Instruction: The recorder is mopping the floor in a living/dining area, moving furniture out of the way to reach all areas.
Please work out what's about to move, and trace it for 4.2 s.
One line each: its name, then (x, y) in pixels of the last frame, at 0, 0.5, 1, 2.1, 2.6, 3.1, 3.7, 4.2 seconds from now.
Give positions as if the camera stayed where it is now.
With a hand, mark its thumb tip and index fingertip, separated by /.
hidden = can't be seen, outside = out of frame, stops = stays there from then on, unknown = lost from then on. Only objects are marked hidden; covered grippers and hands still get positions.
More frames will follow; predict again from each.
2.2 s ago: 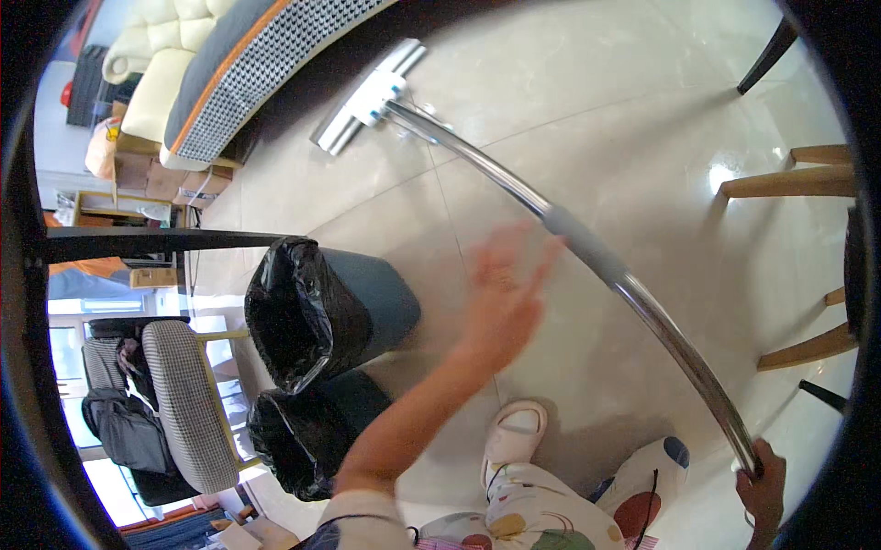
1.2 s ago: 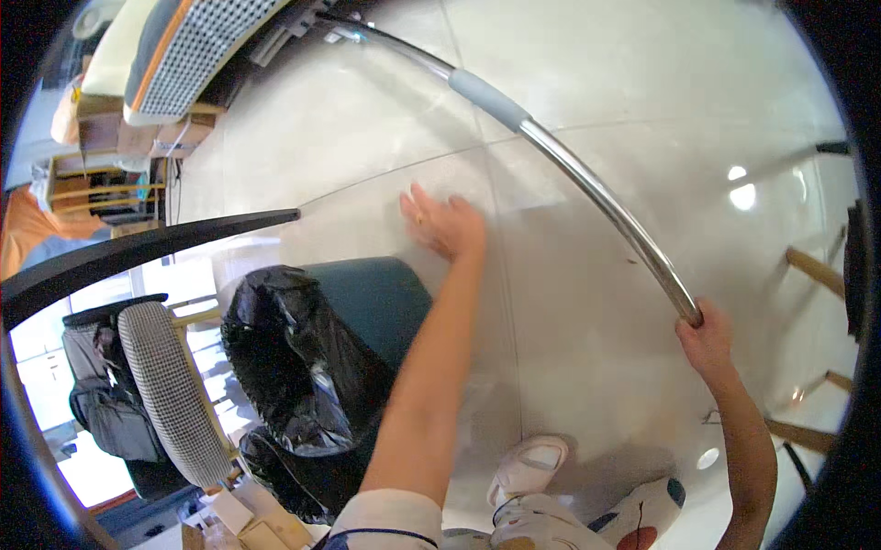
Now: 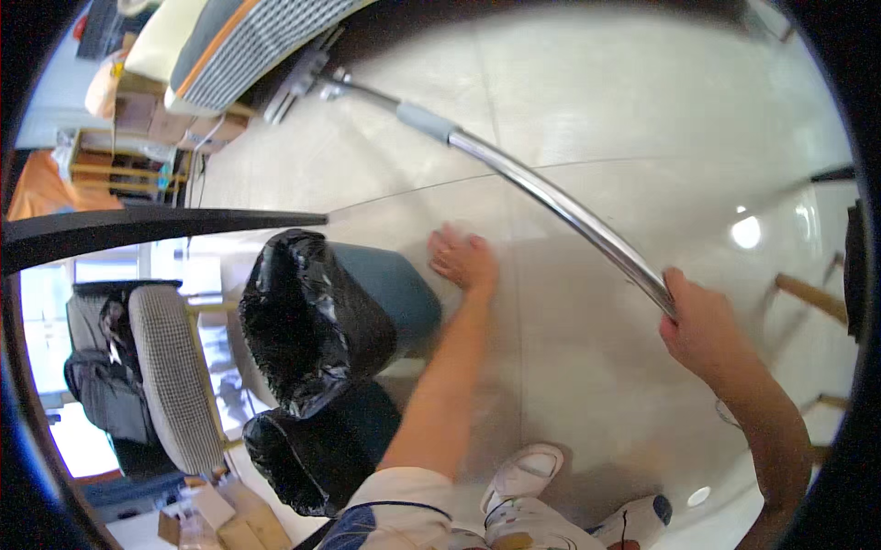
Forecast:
sponge mop with steel handle: (427, 122) (688, 441) (701, 505) (681, 545) outside hidden outside hidden
left hand: (472, 239)/(441, 225) (669, 415)/(676, 411) (714, 484)/(719, 487) (678, 509)/(695, 509) outside unknown

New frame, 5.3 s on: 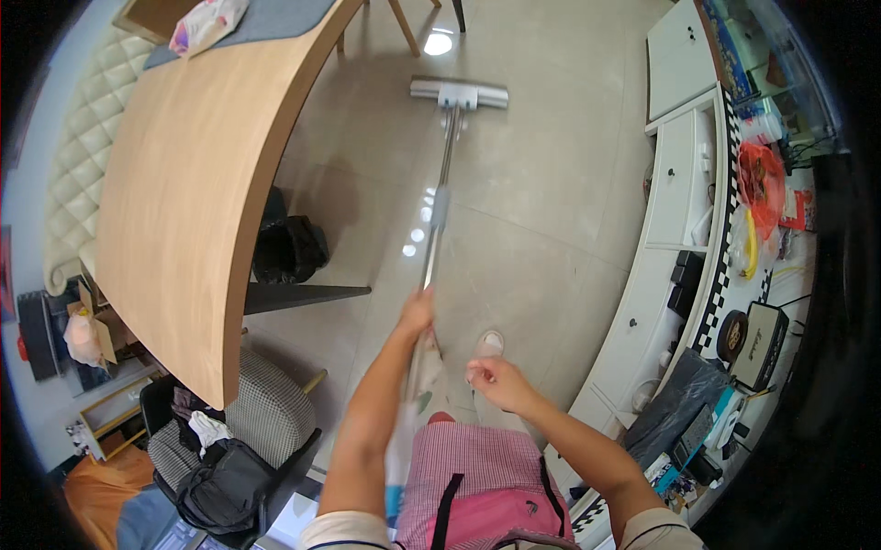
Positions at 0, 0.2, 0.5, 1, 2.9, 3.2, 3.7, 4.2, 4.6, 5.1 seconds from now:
sponge mop with steel handle: (439, 209) (433, 335) (413, 435) (451, 322) (466, 272) (475, 247) (468, 254) (468, 326) (418, 402) (470, 207)
left hand: (430, 286)/(430, 294) (406, 424)/(403, 432) (385, 537)/(381, 521) (416, 448)/(419, 455) (445, 367)/(451, 381) (452, 342)/(457, 367) (447, 344)/(452, 366) (431, 453)/(432, 449) (372, 513)/(364, 504) (430, 303)/(427, 311)
right hand: (474, 370)/(475, 362) (473, 399)/(472, 398) (424, 392)/(418, 397) (463, 270)/(465, 272) (469, 227)/(477, 227) (474, 204)/(483, 206) (472, 207)/(479, 209) (466, 271)/(467, 273) (429, 342)/(432, 344) (462, 185)/(471, 190)

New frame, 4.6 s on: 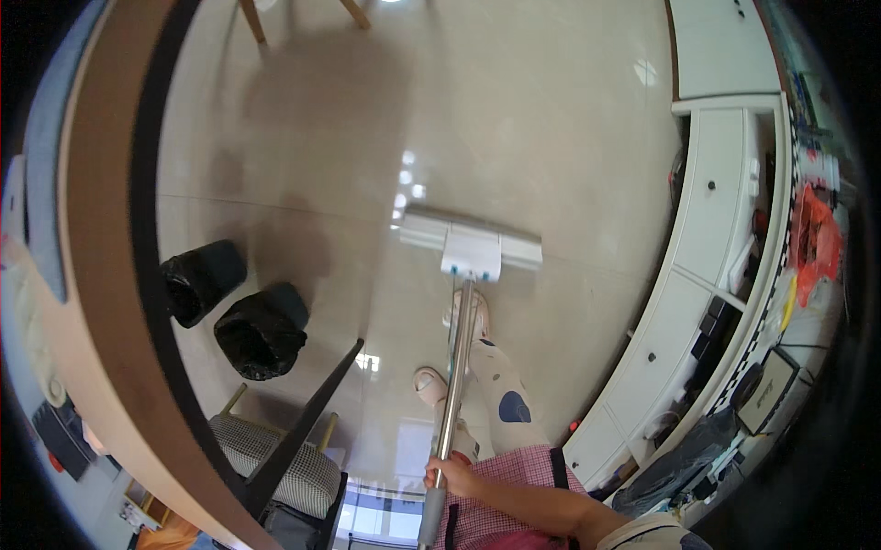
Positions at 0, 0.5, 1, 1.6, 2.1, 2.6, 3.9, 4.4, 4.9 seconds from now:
sponge mop with steel handle: (432, 511) (442, 285) (389, 530) (492, 440) (394, 452) (380, 528) (357, 474) (413, 449) (454, 411)
left hand: outside (421, 444)/(419, 447) outside outside/(435, 542) outside/(309, 541) outside (191, 538)/(187, 534) (218, 471)/(217, 467) (282, 424)/(282, 421)
right hand: (428, 463)/(432, 465) (421, 231)/(435, 230) (383, 499)/(396, 492) (492, 388)/(492, 391) (417, 414)/(414, 418) (390, 491)/(392, 494) (395, 409)/(391, 410) (442, 429)/(441, 430) (488, 394)/(485, 395)

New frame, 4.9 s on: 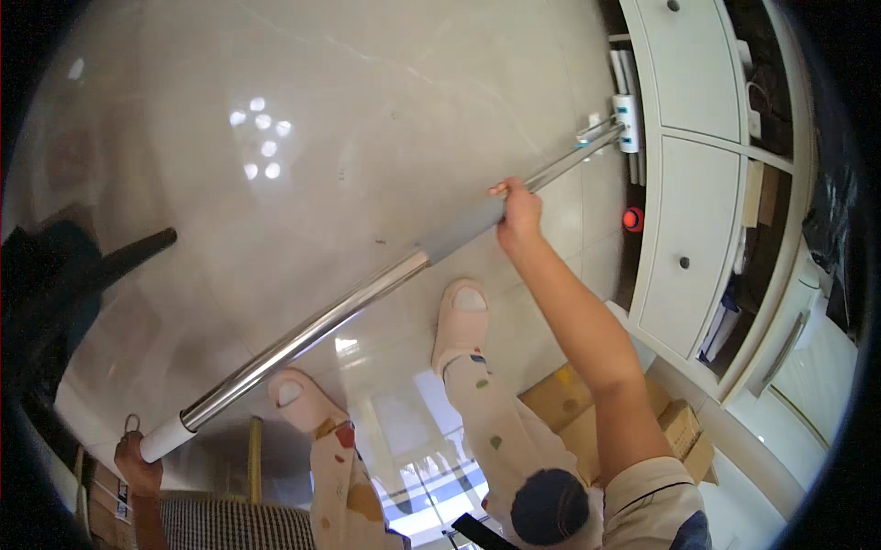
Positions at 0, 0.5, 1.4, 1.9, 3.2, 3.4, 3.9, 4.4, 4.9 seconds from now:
sponge mop with steel handle: (461, 230) (564, 133) (288, 317) (564, 191) (581, 217) (564, 223) (417, 324) (253, 308) (460, 43)
left hand: (147, 450)/(140, 444) (330, 321)/(328, 284) (127, 455)/(122, 442) (299, 352)/(291, 332) (314, 335)/(310, 319) (279, 325)/(278, 308) (131, 425)/(125, 408) (160, 512)/(147, 500) (232, 387)/(214, 370)
right hand: (508, 179)/(503, 184) (606, 105)/(597, 108) (432, 201)/(416, 212) (591, 165)/(583, 169) (592, 195)/(589, 199) (579, 206)/(575, 210) (559, 259)/(541, 258) (445, 93)/(433, 96) outside

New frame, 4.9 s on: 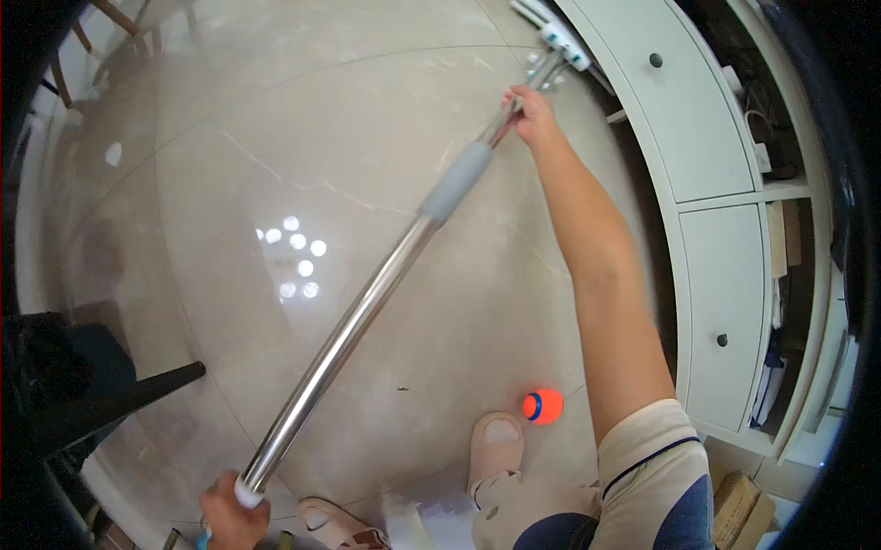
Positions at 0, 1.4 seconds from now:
sponge mop with steel handle: (456, 181) outside
right hand: (516, 87)/(518, 90) outside

